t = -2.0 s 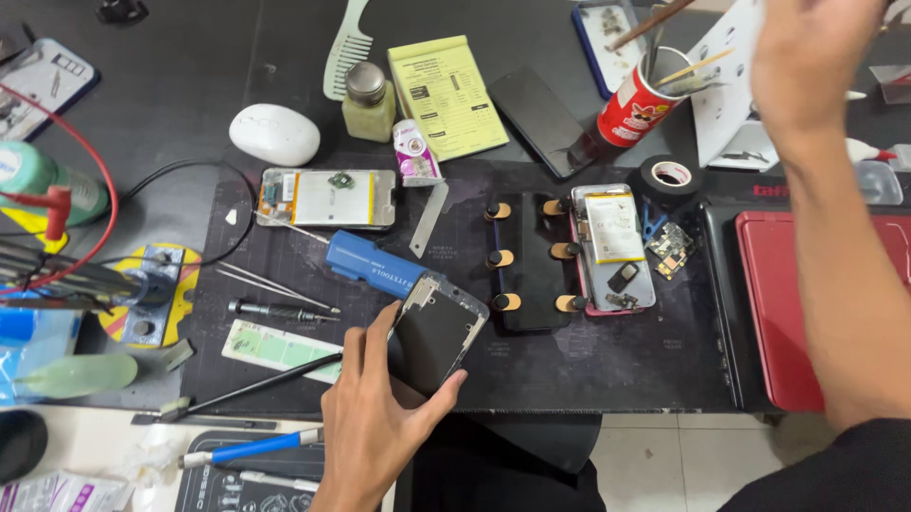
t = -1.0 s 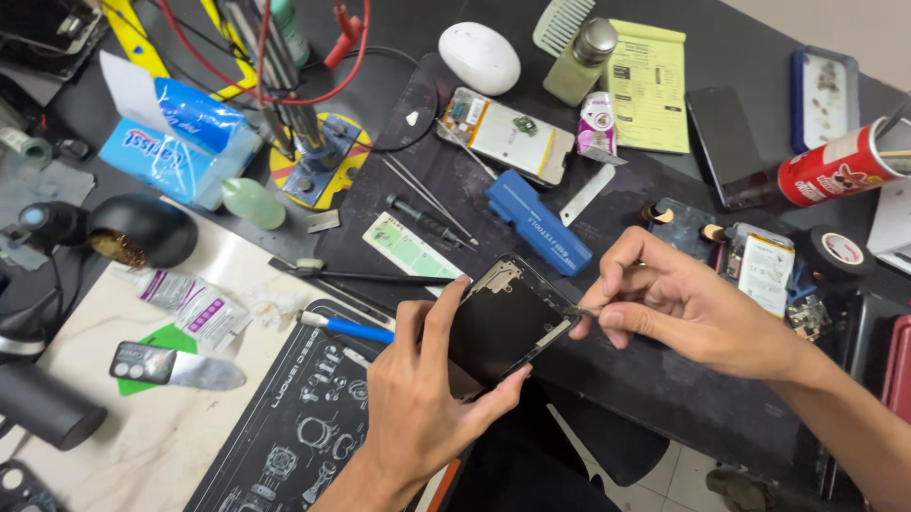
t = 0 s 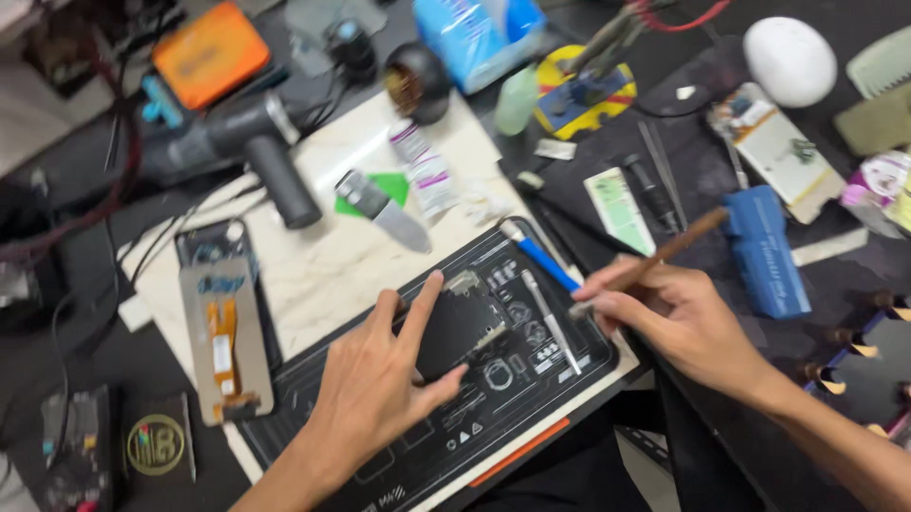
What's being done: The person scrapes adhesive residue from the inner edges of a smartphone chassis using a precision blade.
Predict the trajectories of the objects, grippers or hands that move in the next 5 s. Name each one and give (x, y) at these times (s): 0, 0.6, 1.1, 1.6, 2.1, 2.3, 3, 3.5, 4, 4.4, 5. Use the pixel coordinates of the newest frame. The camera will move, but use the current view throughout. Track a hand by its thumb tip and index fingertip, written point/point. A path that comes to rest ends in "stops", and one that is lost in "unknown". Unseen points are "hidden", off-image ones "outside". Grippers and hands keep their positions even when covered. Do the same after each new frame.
black smartphone chassis: (441, 334) (414, 336) stops
brown wooden-handled brush: (652, 260) (516, 260) (507, 269) (502, 270) (499, 273) (504, 265) (522, 206) (530, 212) stops
silver precision blade knife: (551, 321) (551, 321) (551, 321) (551, 321) (551, 321) (551, 321) (551, 321) (532, 369) (553, 322) (537, 336) (532, 337)
left hand: (463, 377)/(436, 268) (443, 374)/(395, 284) (443, 373)/(395, 286) (442, 374)/(392, 288) (444, 376)/(393, 287) (446, 376)/(394, 287) (445, 376)/(398, 291) (444, 371)/(387, 293) (449, 379)/(403, 288) stops
right hand: (607, 304)/(584, 302) (465, 282)/(466, 271) (460, 294)/(467, 283) (448, 297)/(455, 283) (452, 300)/(460, 288) (452, 294)/(458, 282) (513, 258)/(535, 234) (523, 323)/(505, 315) (504, 302)/(499, 287) (496, 319)/(503, 305) (494, 323)/(504, 309)

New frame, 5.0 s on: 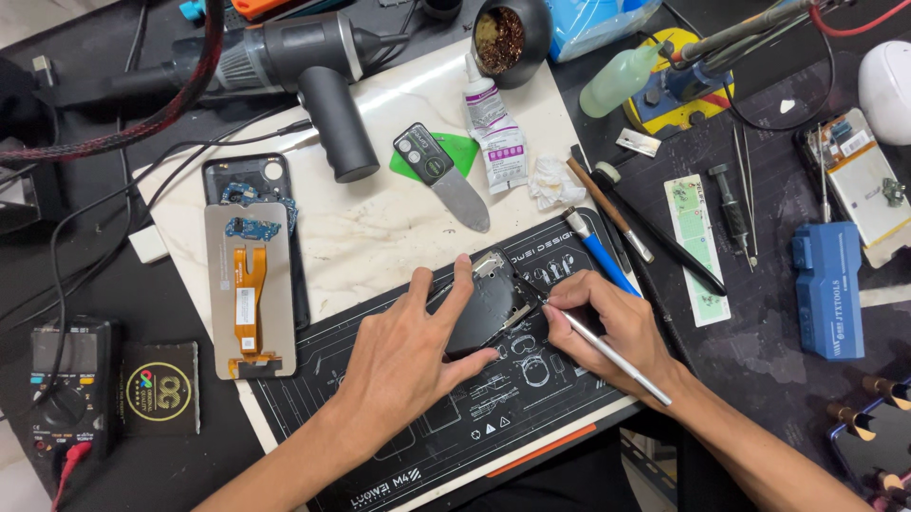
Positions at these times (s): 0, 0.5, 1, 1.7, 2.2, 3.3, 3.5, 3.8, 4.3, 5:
silver precision blade knife: (598, 343) (596, 344) (590, 343) (603, 344) (603, 336) (565, 342) (555, 332) (561, 334) (571, 341) (573, 341)
right hand: (548, 316)/(563, 305) (547, 317)/(563, 305) (542, 317)/(557, 305) (547, 319)/(562, 307) (551, 310)/(560, 299) (533, 324)/(539, 307) (531, 325)/(531, 304) (530, 315)/(535, 301) stops

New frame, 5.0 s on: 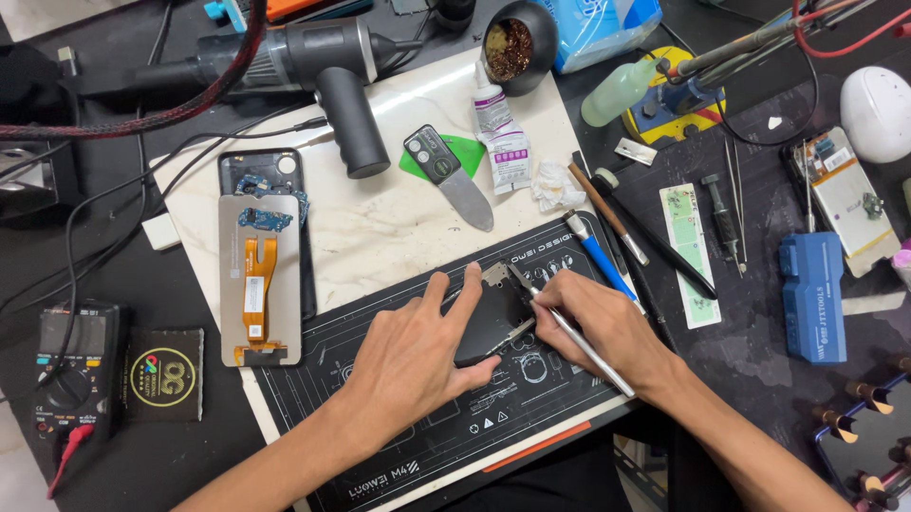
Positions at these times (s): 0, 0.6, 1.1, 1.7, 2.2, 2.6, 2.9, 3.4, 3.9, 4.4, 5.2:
black smartphone chassis: (471, 323) (454, 319) (454, 326) (453, 328) (429, 293) (472, 324) (473, 323) (477, 315) (476, 315) (483, 325) (463, 292)
silver precision blade knife: (574, 334) (582, 325) (587, 318) (581, 324) (600, 339) (607, 320) (616, 336) (575, 340) (562, 348) (556, 353) (622, 352)
left hand: (495, 369)/(466, 265) (472, 376)/(474, 257) (469, 381)/(475, 265) (468, 382)/(475, 267) (451, 320)/(429, 274) (468, 319)/(471, 277) (474, 313)/(468, 283) (462, 323)/(421, 251) (442, 354)/(475, 307) (468, 361)/(492, 320) (453, 330)/(476, 293)
right hand: (535, 314)/(540, 296) (543, 316)/(548, 298) (550, 315)/(552, 299) (546, 316)/(549, 297) (559, 312)/(573, 305) (573, 285)/(585, 297) (569, 307)/(581, 307) (547, 334)/(552, 311) (534, 340)/(538, 321) (526, 341)/(531, 323) (590, 346)/(596, 331)

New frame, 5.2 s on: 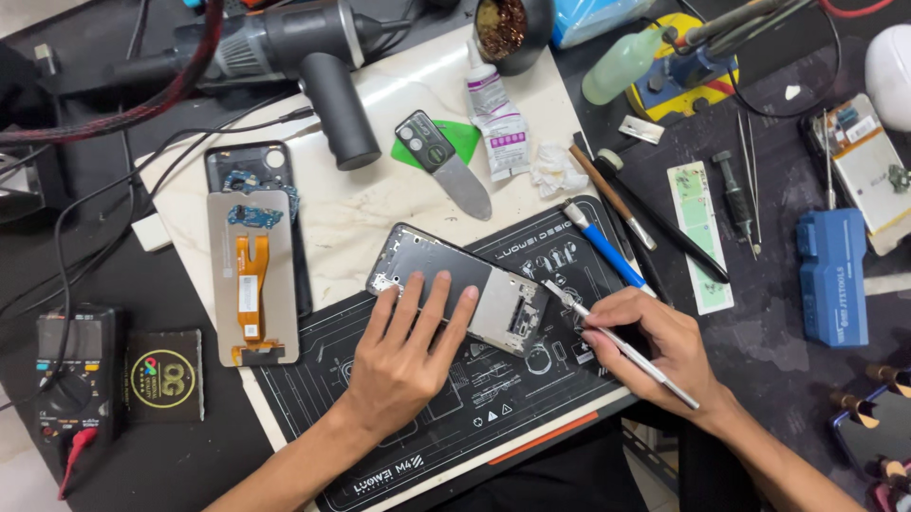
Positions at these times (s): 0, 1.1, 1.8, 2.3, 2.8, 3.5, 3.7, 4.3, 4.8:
black smartphone chassis: (457, 287) (453, 287) (454, 298) (452, 298) (456, 302) (459, 325) (462, 335) (466, 349) (467, 350)
silver precision blade knife: (623, 346) (608, 365) (603, 365) (603, 361) (610, 367) (602, 377) (596, 383) (591, 389) (589, 387)
left hand: (448, 326)/(470, 288) (450, 329)/(475, 293) (472, 353)/(495, 315) (467, 354)/(494, 316) (473, 361)/(496, 321) (485, 373)/(503, 329) (487, 379)/(505, 335) (495, 390)/(515, 337) (489, 391)/(511, 339)
right hand: (590, 340)/(597, 324) (578, 356)/(588, 344) (571, 355)/(582, 338) (572, 354)/(580, 335) (578, 356)/(591, 342) (571, 359)/(585, 348) (567, 359)/(582, 348) (564, 367)/(580, 357) (561, 367)/(576, 355)

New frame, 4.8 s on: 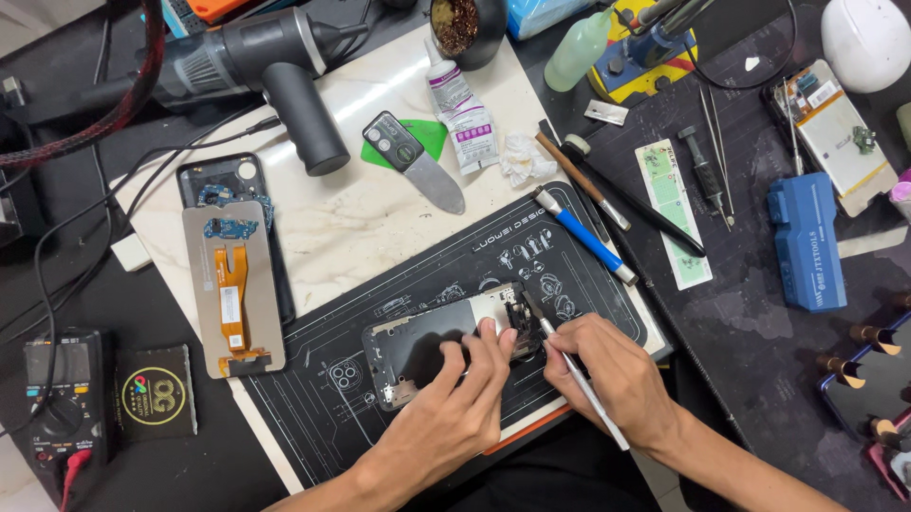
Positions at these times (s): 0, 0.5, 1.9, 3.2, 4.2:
black smartphone chassis: (453, 346) (451, 344) (432, 286) stops
silver precision blade knife: (576, 374) (568, 365) (597, 345) (575, 329) (575, 337)
left hand: (478, 385)/(496, 331) (480, 390)/(501, 333) (431, 340)/(475, 316) (445, 343)/(475, 318) (447, 345)/(476, 322)
right hand: (548, 356)/(561, 343) (543, 350)/(553, 336) (565, 341)/(570, 326) (546, 331)/(553, 315) (542, 336)/(546, 318)

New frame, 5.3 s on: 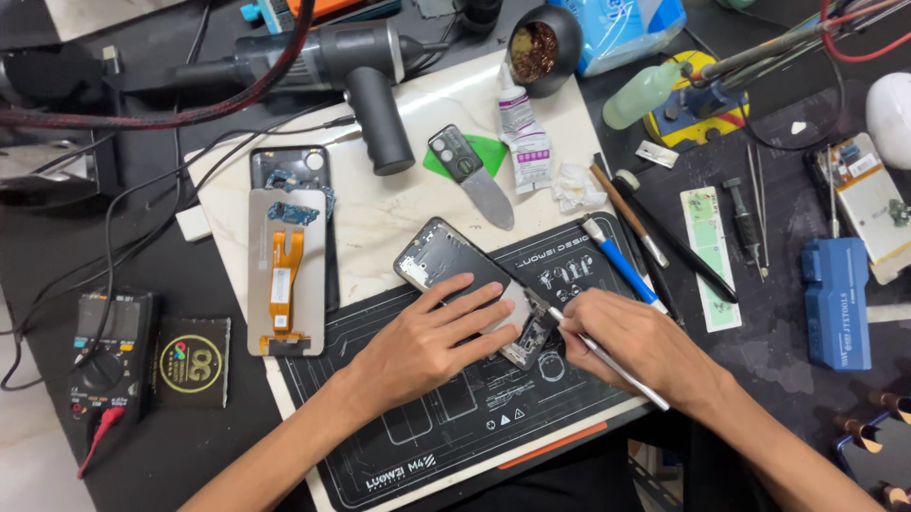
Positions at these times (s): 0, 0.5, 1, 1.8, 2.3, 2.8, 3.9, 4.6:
black smartphone chassis: (477, 292) (477, 296) (480, 301) (490, 316) (490, 319) (492, 321) (513, 362) (513, 362)
silver precision blade knife: (601, 354) (598, 356) (597, 351) (570, 333) (551, 322) (536, 311) (567, 324) (571, 324)
left hand: (479, 346)/(511, 326) (469, 343)/(486, 318) (476, 347)/(489, 329) (485, 363)/(496, 344) (483, 362)/(497, 342) (483, 361)/(498, 342) (487, 380)/(502, 387) (497, 403)/(506, 389)
right hand: (562, 341)/(570, 328) (560, 346)/(570, 333) (558, 343)/(566, 328) (532, 327)/(539, 311) (524, 324)/(528, 307) (504, 306)/(509, 291) (533, 324)/(537, 307) (538, 324)/(542, 310)

